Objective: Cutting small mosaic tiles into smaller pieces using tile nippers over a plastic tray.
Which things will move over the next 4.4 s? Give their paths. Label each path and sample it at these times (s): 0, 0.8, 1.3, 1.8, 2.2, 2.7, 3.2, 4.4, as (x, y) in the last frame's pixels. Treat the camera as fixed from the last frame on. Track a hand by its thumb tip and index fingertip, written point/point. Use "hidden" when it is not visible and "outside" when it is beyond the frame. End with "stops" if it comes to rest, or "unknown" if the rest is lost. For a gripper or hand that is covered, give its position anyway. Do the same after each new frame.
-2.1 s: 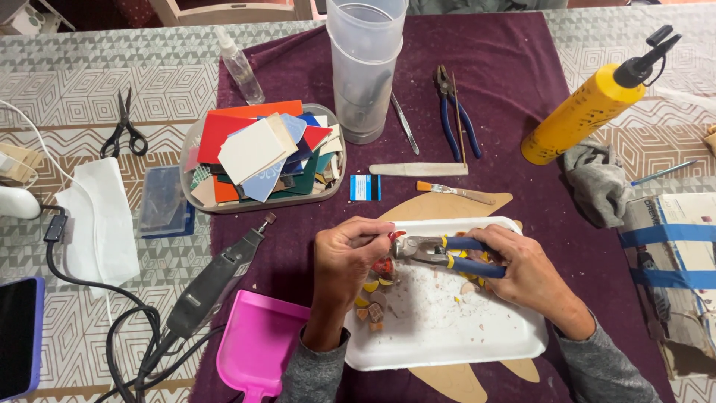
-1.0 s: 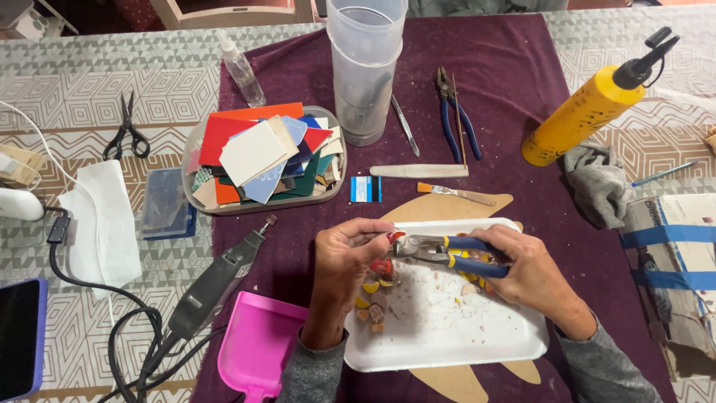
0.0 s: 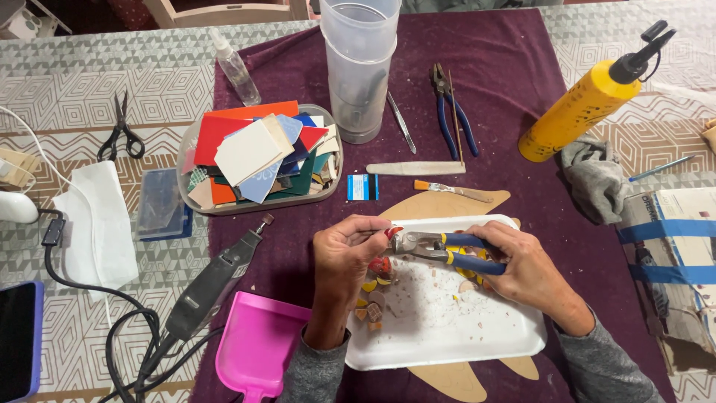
small red crescent tile piece: (396, 229) (396, 233) (381, 221) (394, 229) stops
left hand: (395, 234)/(391, 227) (389, 241)/(391, 228) (381, 234)/(384, 213) (398, 239)/(393, 214) (399, 242)/(402, 223) stops

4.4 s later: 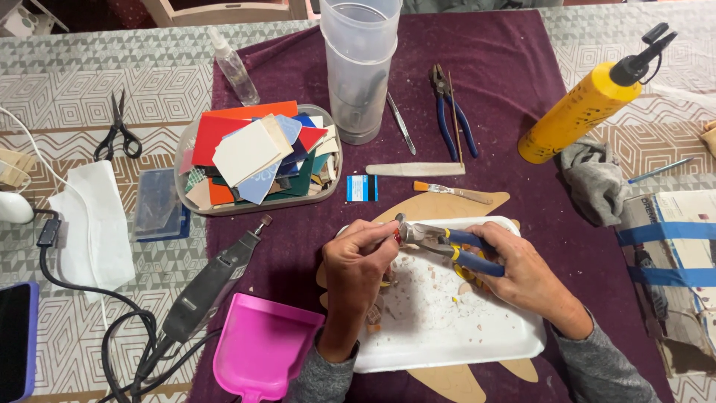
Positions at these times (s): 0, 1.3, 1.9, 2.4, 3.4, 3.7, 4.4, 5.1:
right hand: (468, 270)/(458, 236) (466, 268)/(458, 245) (467, 264)/(458, 247) (472, 269)/(469, 252) (467, 261)/(465, 234) stops

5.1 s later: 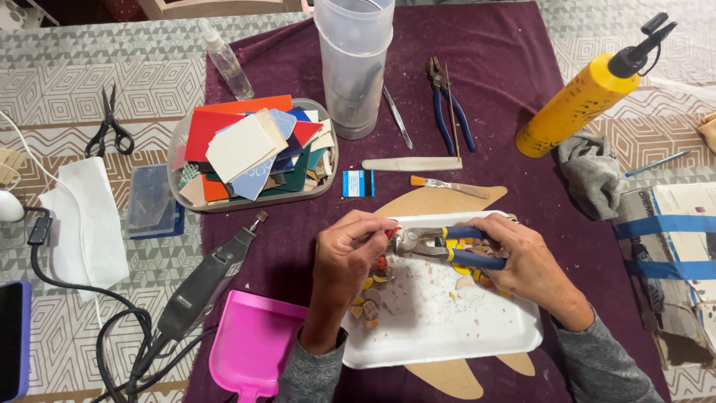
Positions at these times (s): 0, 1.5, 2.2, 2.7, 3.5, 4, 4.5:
tile nippers with blue and yellow handles: (446, 244) (450, 244) (452, 246) (454, 246) (455, 247) (460, 247) (460, 235)
left hand: (387, 233)/(397, 224) (388, 236)/(398, 226) (391, 240)/(400, 231) (392, 240)/(402, 231) (393, 241)/(402, 232) (396, 245)/(404, 232) (391, 232)/(392, 214)
right hand: (468, 255)/(461, 230) (470, 255)/(464, 231) (481, 250)/(465, 234) (476, 252)/(469, 234) (478, 251)/(470, 236) (482, 247)/(481, 238) (476, 255)/(470, 233)

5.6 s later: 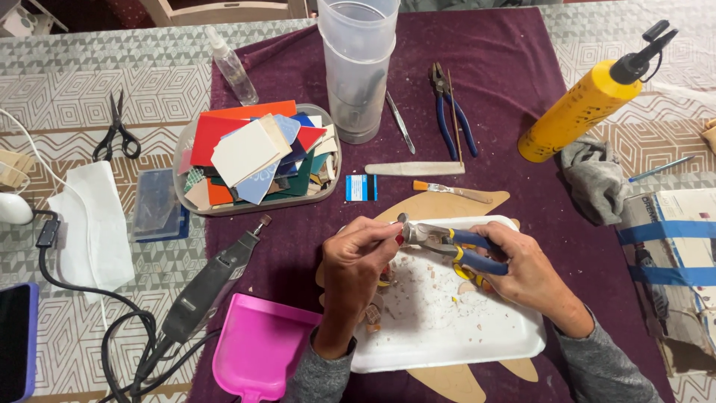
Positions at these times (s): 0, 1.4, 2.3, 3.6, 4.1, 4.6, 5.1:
tile nippers with blue and yellow handles: (454, 243) (463, 228) (452, 244) (502, 194) (479, 192) (387, 221) (452, 193)
small red crescent tile piece: (399, 232) (392, 223) (395, 228) (413, 239) (411, 259) stops
left hand: (396, 238)/(403, 225) (397, 228)/(389, 210) (396, 233)/(391, 219) (410, 241)/(413, 232) (407, 233)/(411, 204) (397, 211)/(400, 206) (388, 258)/(374, 254)
right hand: (470, 267)/(465, 239) (464, 271)/(462, 246) (468, 271)/(463, 238) (528, 217)/(498, 222) (478, 237)/(478, 206) (467, 259)/(401, 243) (465, 230)/(450, 193)

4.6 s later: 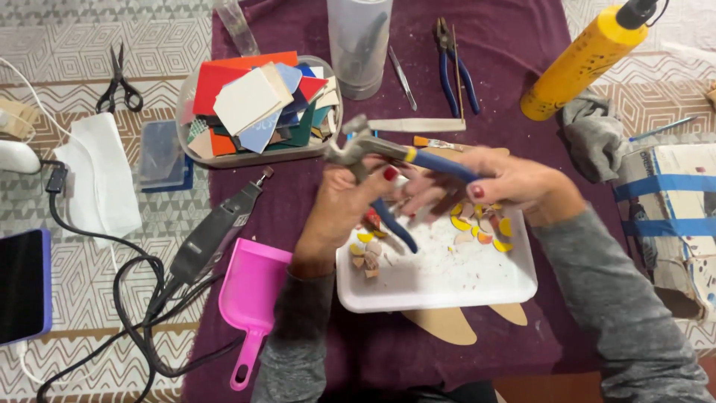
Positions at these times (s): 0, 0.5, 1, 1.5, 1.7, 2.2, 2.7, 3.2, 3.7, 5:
tile nippers with blue and yellow handles: (392, 174) (456, 156) (456, 191) (456, 195) (453, 200) stops
left hand: (401, 165)/(404, 162) (391, 223)/(377, 219) (406, 204)/(405, 194) (393, 191)/(392, 186) (396, 198)/(395, 185) (392, 199)/(397, 186) (387, 203)/(395, 184) (387, 207)/(395, 188) (388, 197)/(389, 184) (385, 200)/(388, 175)
right hand: (468, 202)/(404, 196) (466, 194)/(454, 157) (479, 215)/(474, 185) (473, 218)/(469, 187) (472, 219)/(468, 187) (473, 221)/(467, 187) (474, 219)/(465, 193) (480, 216)/(469, 198) (471, 222)/(469, 192) (474, 215)/(468, 199)

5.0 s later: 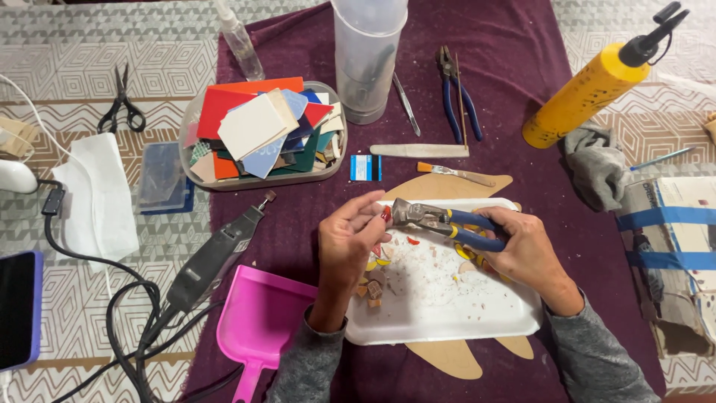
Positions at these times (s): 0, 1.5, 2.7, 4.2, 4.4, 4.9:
left hand: (383, 221)/(386, 195) (385, 221)/(390, 209) stops
right hand: (473, 236)/(467, 220) (463, 248)/(465, 219) stops

